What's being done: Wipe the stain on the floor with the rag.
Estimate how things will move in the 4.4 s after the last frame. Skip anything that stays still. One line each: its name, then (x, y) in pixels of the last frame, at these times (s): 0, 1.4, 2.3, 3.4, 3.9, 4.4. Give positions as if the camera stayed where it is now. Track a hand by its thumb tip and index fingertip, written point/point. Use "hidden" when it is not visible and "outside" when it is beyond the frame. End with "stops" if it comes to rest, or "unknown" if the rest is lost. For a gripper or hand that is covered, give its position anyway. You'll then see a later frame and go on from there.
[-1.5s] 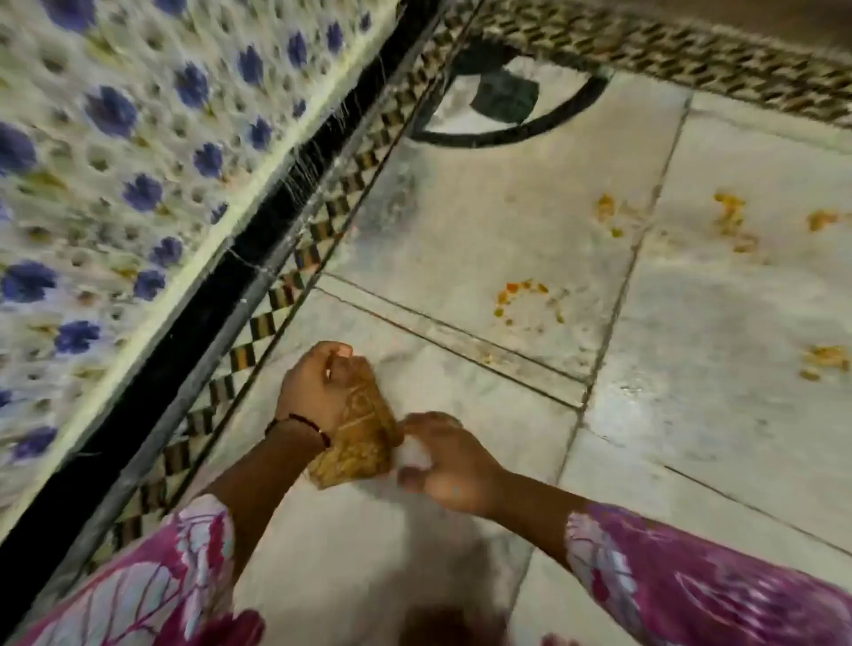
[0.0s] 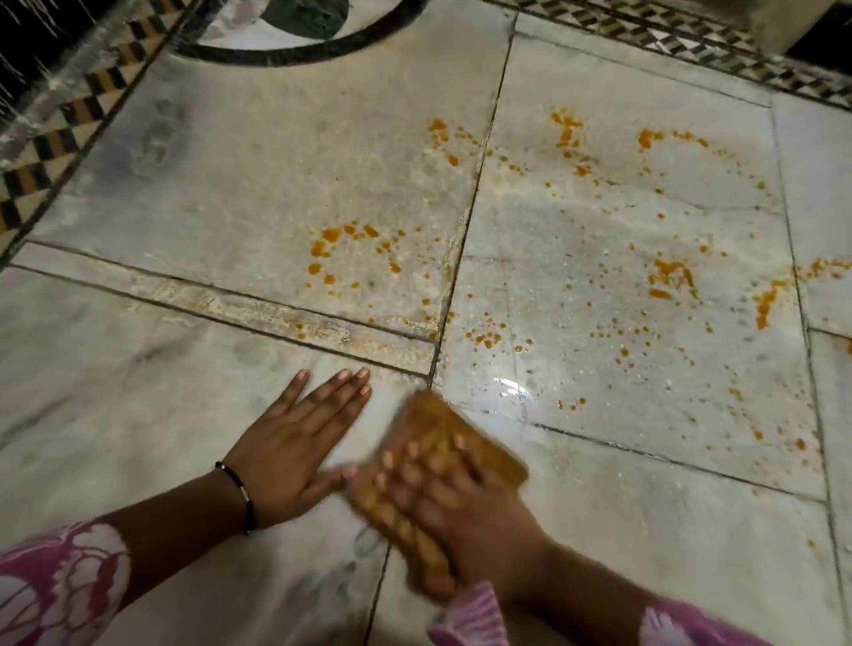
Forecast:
mustard-brown rag: (434, 480) (497, 496) (568, 455) (475, 429) (433, 386) (361, 337)
left hand: (360, 454)/(365, 384) (359, 457)/(363, 383) (358, 457)/(364, 382) (358, 458)/(364, 383) (320, 413)/(277, 330) (318, 412)/(275, 332)
right hand: (415, 557)/(388, 477) (450, 560)/(438, 489) (509, 496)/(528, 430) (441, 508)/(431, 419) (402, 467)/(395, 381) (338, 404)/(314, 330)

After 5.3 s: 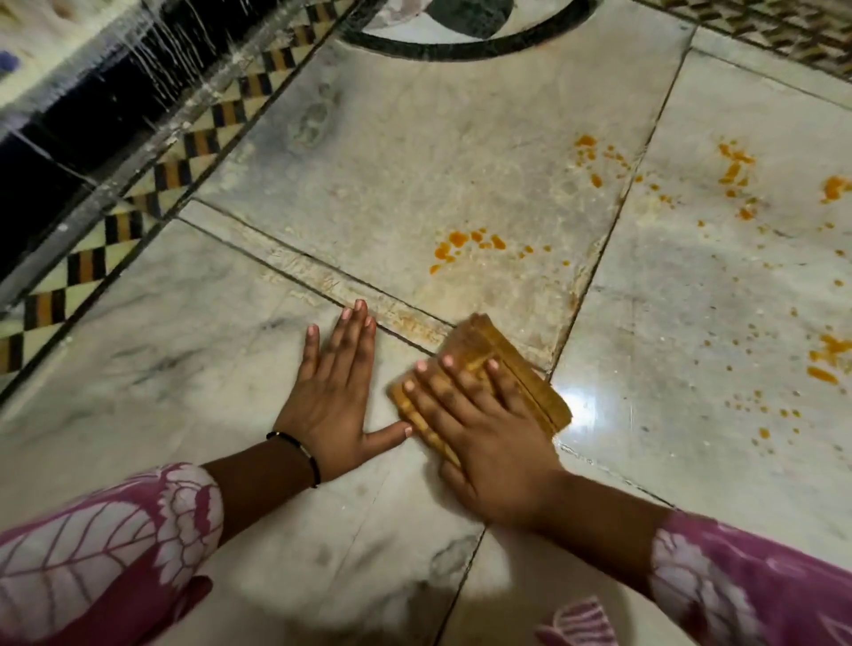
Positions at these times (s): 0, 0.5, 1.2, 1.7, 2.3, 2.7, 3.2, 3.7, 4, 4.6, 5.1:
mustard-brown rag: (479, 390) (527, 425) (654, 373) (647, 375) (646, 417) (565, 358) (581, 370) (800, 640) (724, 507) (777, 521) outside
left hand: (419, 416)/(370, 317) (441, 415)/(404, 325) (433, 423)/(413, 343) (435, 423)/(414, 343) (434, 421)/(414, 341) (432, 421)/(414, 341) (431, 421)/(414, 342) (490, 459)/(487, 370) (626, 485)/(645, 388) (776, 534)/(742, 423) (739, 644)/(770, 546)
right hand: (436, 459)/(414, 386) (472, 485)/(466, 409) (587, 399)/(609, 336) (582, 402)/(606, 340) (568, 446)/(597, 376) (512, 404)/(520, 335) (529, 419)/(535, 352) outside/(717, 581) (652, 542)/(653, 462) (696, 535)/(720, 459) outside

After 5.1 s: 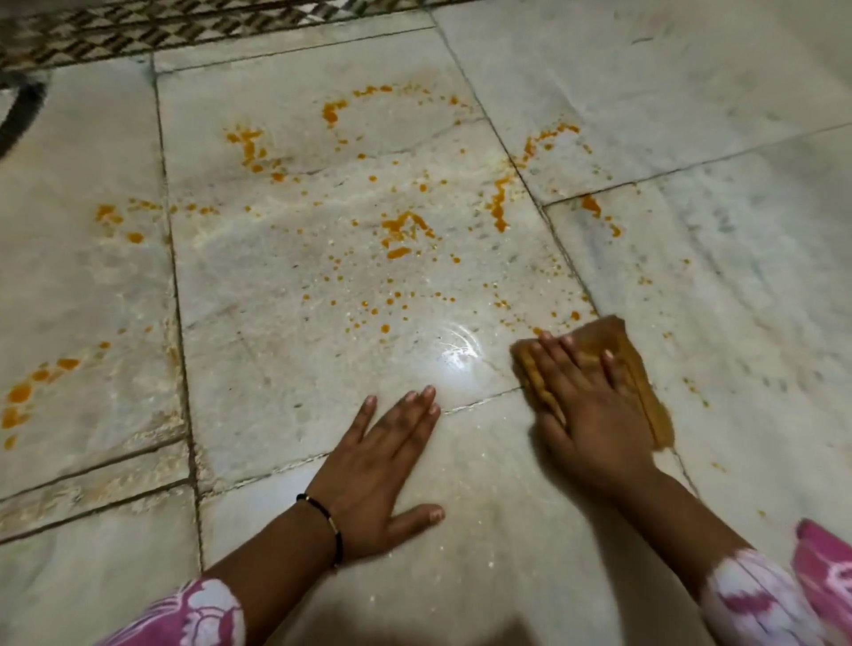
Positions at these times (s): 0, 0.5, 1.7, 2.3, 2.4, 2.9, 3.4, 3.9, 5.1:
mustard-brown rag: (592, 382) (612, 398) (550, 370) (673, 433) (653, 479) (631, 416) (691, 353) (711, 364) (601, 338)
left hand: (446, 500)/(433, 405) (457, 509)/(425, 402) (454, 507)/(425, 413) (519, 483)/(493, 397) (520, 482)/(492, 397) (520, 482)/(493, 398) (520, 483)/(493, 395) stops
right hand: (543, 408)/(537, 343) (556, 402)/(559, 339) (490, 384)/(510, 313) (615, 424)/(642, 362) (596, 493)/(599, 422) (571, 428)/(583, 363) (633, 346)/(665, 303) (659, 347)/(690, 306) (556, 352)/(569, 297)

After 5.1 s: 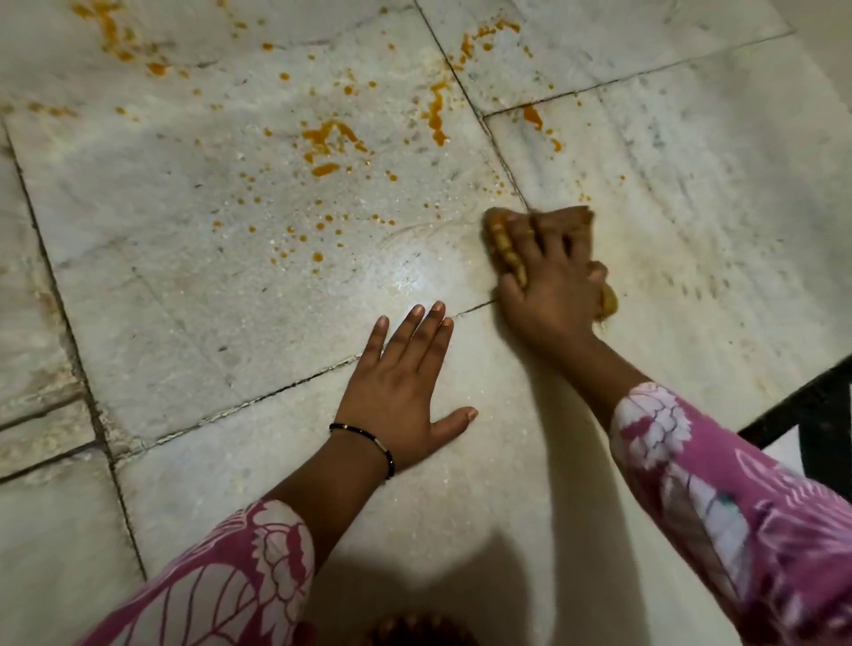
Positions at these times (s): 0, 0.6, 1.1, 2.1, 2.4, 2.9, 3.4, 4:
mustard-brown rag: (546, 257) (552, 303) (661, 354) (637, 275) (591, 210) (567, 210) (398, 343) (282, 256)
left hand: (471, 400)/(442, 317) (472, 401)/(442, 316) (476, 402)/(445, 311) (488, 344)/(476, 269) (489, 346)/(475, 273) (474, 347)/(469, 262) (184, 423)/(196, 332) (165, 369)/(145, 286)
right hand: (502, 273)/(515, 216) (506, 333)/(504, 272) (629, 358)/(628, 304) (602, 288)/(600, 246) (556, 220)/(553, 178) (531, 227)/(522, 182) (403, 416)/(346, 370) (232, 293)/(218, 235)

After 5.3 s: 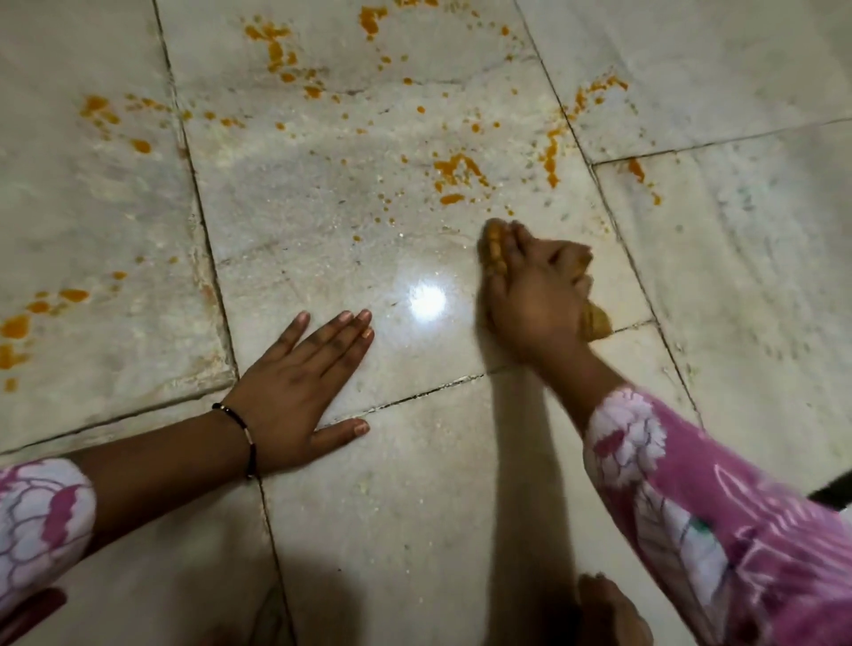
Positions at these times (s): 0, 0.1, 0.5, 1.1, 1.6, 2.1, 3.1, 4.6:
mustard-brown rag: (541, 277) (547, 322) (503, 304) (462, 319) (359, 287) (161, 385) (147, 369) (239, 235)
left hand: (367, 417)/(364, 332) (368, 417)/(363, 332) (366, 417)/(365, 330) (319, 369)/(302, 276) (154, 307)/(60, 211) outside (22, 452)/outside (13, 415)/outside
right hand: (490, 264)/(506, 220) (493, 320)/(499, 268) (453, 304)/(454, 253) (414, 342)/(411, 286) (313, 330)/(315, 268) (123, 455)/(97, 409) (83, 459)/(86, 379) (195, 280)/(180, 221)

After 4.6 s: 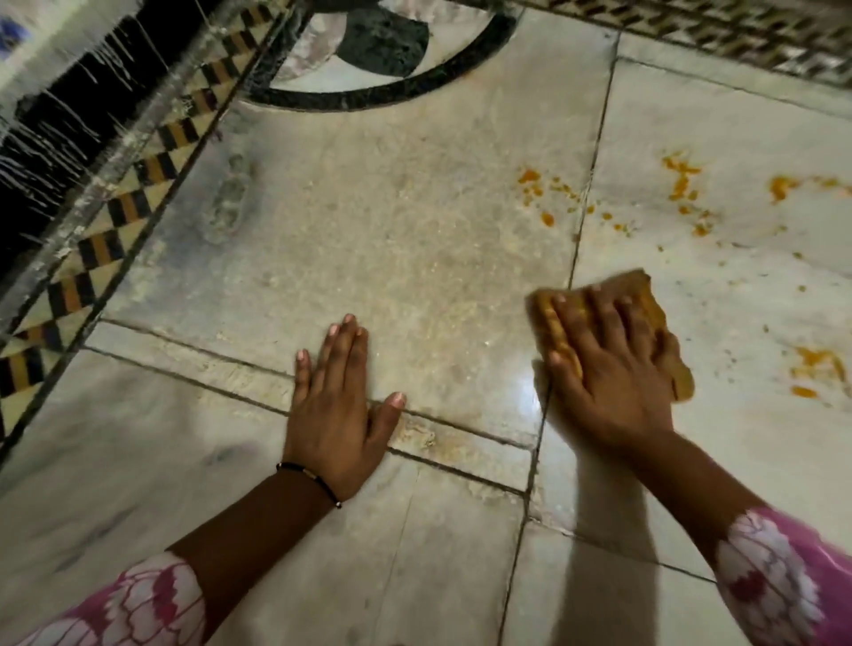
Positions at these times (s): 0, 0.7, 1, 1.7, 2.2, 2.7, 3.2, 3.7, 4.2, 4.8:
mustard-brown rag: (612, 336) (659, 501) (556, 369) (671, 368) (627, 365) (565, 433) (582, 510) (707, 426) (772, 510) (818, 531)
left hand: (402, 386)/(361, 327) (443, 399)/(423, 331) (435, 396)/(422, 331) (434, 394)/(422, 329) (435, 395)/(422, 331) (436, 397)/(422, 333) (435, 395)/(420, 333) (436, 396)/(422, 335) (516, 412)/(520, 306) (685, 422)/(619, 357)
right hand: (554, 350)/(560, 295) (586, 502)/(612, 436) (506, 399)/(493, 350) (616, 364)/(627, 315) (565, 370)/(589, 313) (495, 457)/(516, 388) (506, 527)/(535, 454) (698, 475)/(652, 405) (773, 586)/(699, 519) (747, 575)/(724, 479)

